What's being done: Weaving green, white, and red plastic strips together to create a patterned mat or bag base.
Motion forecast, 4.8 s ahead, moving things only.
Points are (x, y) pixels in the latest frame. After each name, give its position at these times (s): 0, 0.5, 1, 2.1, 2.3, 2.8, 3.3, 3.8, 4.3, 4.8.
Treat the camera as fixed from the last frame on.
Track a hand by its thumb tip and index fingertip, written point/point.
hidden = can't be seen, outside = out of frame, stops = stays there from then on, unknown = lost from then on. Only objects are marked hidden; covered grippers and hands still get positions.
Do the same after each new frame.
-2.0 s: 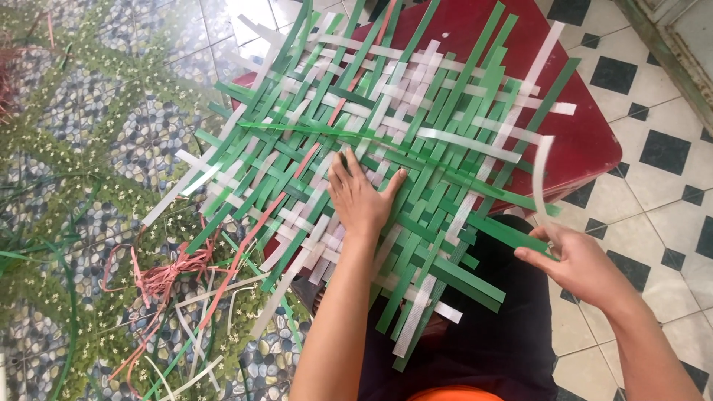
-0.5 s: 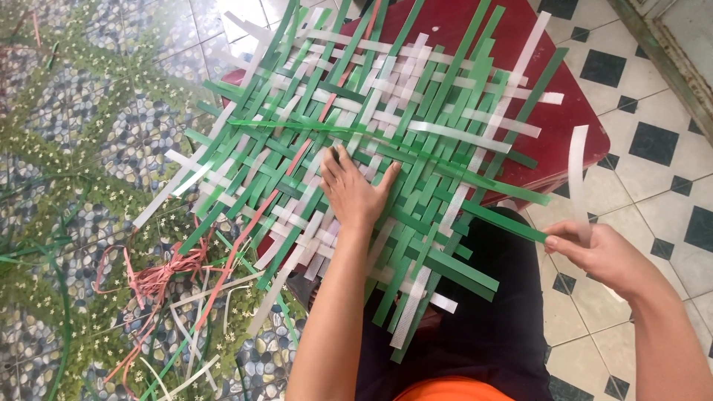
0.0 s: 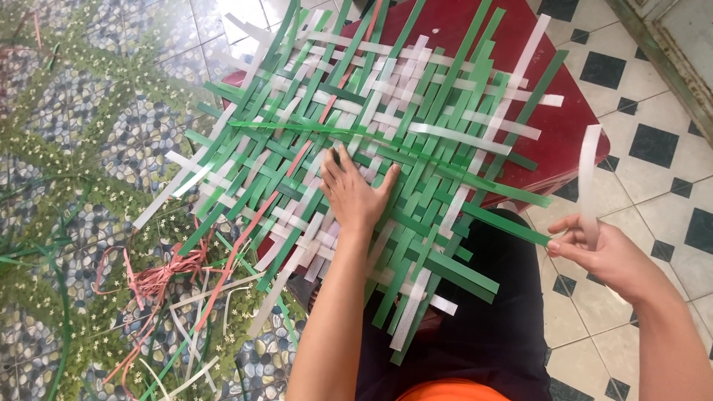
long white plastic strip: (588, 209) (581, 208) (574, 207) (582, 209) (559, 215) (567, 219) (574, 213) (566, 207) (575, 190) (576, 204)
left hand: (396, 166)/(338, 146) (394, 166)/(347, 142) (387, 169)/(342, 145) (386, 172)/(345, 140) (385, 172)/(344, 140) (383, 174)/(348, 139) (385, 171)/(347, 141) (391, 168)/(348, 141) stops
right hand: (549, 243)/(547, 236) (538, 247)/(546, 250) (537, 247)/(535, 242) (536, 249)/(539, 247) (516, 251)/(518, 237) (515, 254)/(512, 241) (527, 236)/(521, 229) (527, 233)/(524, 243) (535, 210)/(536, 229) (535, 229)/(528, 239)

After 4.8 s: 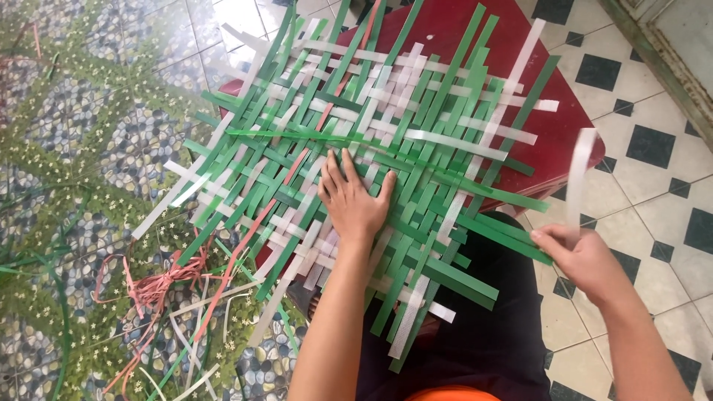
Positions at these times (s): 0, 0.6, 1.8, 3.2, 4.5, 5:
long white plastic strip: (574, 209) (555, 221) (577, 229) (567, 227) (583, 229) (604, 250)
left hand: (391, 172)/(342, 149) (389, 176)/(345, 150) (394, 177)/(338, 149) (383, 171)/(325, 154) (386, 171)/(335, 156) (395, 178)/(334, 155)
right hand: (534, 234)/(526, 245) (520, 258)/(524, 238) (536, 239)/(520, 246) (518, 237)/(531, 252) (532, 239)/(522, 247) (610, 260)/(591, 277)

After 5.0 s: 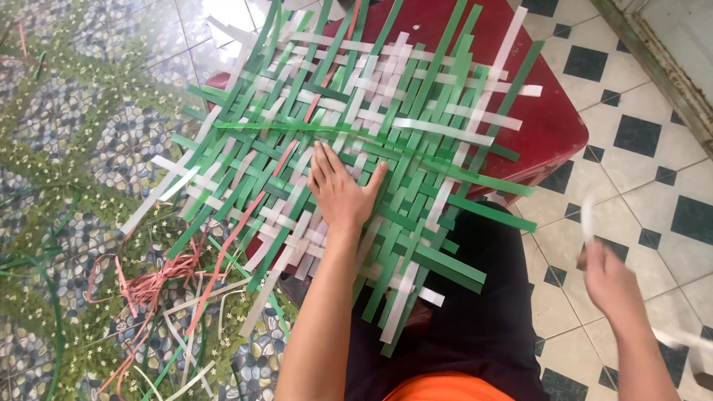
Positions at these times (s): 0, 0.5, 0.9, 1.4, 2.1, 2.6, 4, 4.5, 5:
long white plastic strip: (588, 232) (599, 248) (606, 259) (547, 252) (576, 286) (585, 271) (577, 202) (575, 217) (554, 258)
left hand: (383, 165)/(323, 143) (379, 163)/(330, 145) (364, 156)/(326, 141) (415, 227)/(404, 206) (414, 229)/(403, 200) (400, 206)/(394, 203) (412, 214)/(388, 190) (402, 204)/(390, 198) (398, 198)/(382, 181)
right hand: (593, 241)/(576, 259) (526, 345)/(528, 356) (620, 275)/(616, 300) (526, 237)/(562, 272) (482, 236)/(494, 250) (465, 220)/(483, 236) (458, 192)/(492, 204) (460, 204)/(480, 223) (447, 212)/(460, 235)

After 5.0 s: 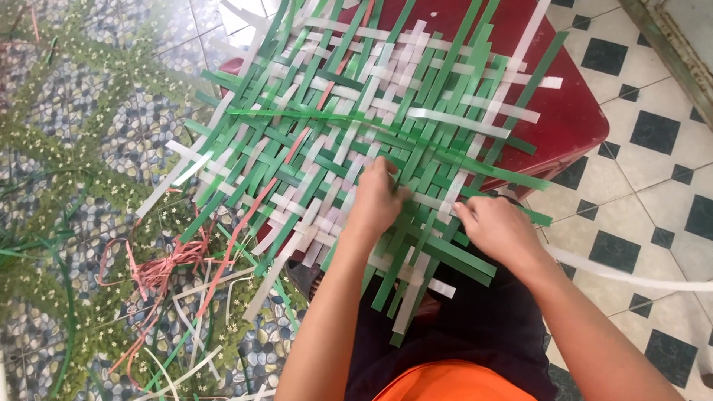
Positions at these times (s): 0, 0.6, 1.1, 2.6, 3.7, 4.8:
long white plastic strip: (566, 257) (567, 286) (570, 281) (560, 273) (352, 161) (354, 166)
left hand: (407, 192)/(391, 175) (403, 209)/(382, 175) (404, 208)/(355, 163) (359, 173)/(355, 170) (339, 154)/(349, 158) (348, 183)/(348, 182)
right hand: (457, 208)/(469, 231) (466, 214)/(469, 232) (475, 230)/(481, 240) (466, 223)/(478, 239) (354, 155)/(364, 171) (365, 164)/(372, 179)

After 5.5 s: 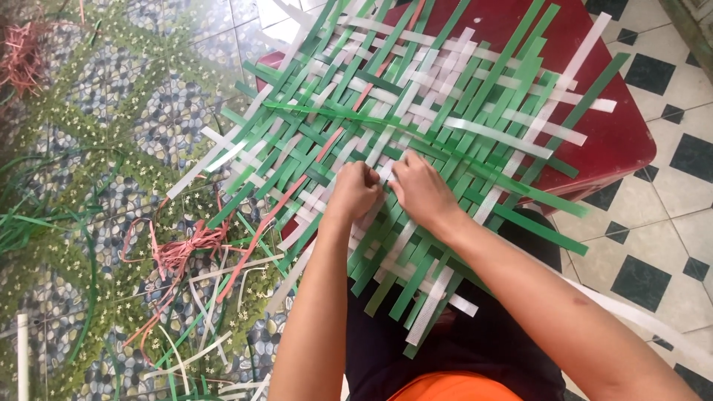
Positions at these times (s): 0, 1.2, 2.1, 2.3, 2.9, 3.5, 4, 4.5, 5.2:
long white plastic strip: (385, 170) (596, 275) (596, 275) (596, 275) (596, 275) (596, 275) (596, 275) (596, 275) (528, 248)
left hand: (376, 187)/(376, 182) (383, 191)/(366, 171) (387, 191)/(340, 154) (372, 184)/(335, 146) (346, 159)/(340, 162) (344, 158)/(342, 154) (354, 166)/(340, 167) (353, 170)/(343, 156) (415, 191)/(402, 149)
right hand: (390, 187)/(397, 178) (399, 223)/(403, 190) (369, 221)/(392, 182) (382, 222)/(400, 185) (358, 184)/(356, 156) (354, 194)/(360, 160) (348, 198)/(364, 161) (342, 208)/(363, 163) (526, 275)/(521, 266)

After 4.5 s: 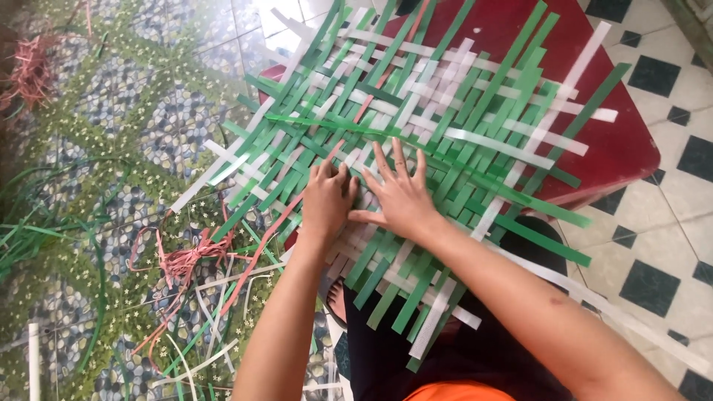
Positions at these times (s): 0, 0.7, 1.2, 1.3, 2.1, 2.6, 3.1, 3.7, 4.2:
long white plastic strip: (535, 268) (505, 255) (487, 254) (486, 254) (454, 228) (393, 190) (326, 133) (360, 178) (362, 180)
left hand: (355, 181)/(345, 167) (416, 203)/(402, 162) (475, 271)/(473, 220) (475, 273)/(471, 222) (347, 165)/(335, 148) (323, 122)/(324, 130) (303, 129)/(311, 128) (316, 159)/(305, 132) (315, 166)/(308, 132)
right hand: (344, 221)/(365, 175) (527, 290)/(523, 280) (523, 275)/(517, 282) (521, 274)/(514, 282) (520, 273)/(523, 288) (383, 151)/(383, 154) (325, 135)/(330, 150) (323, 145)/(335, 153) (327, 144)/(337, 152)

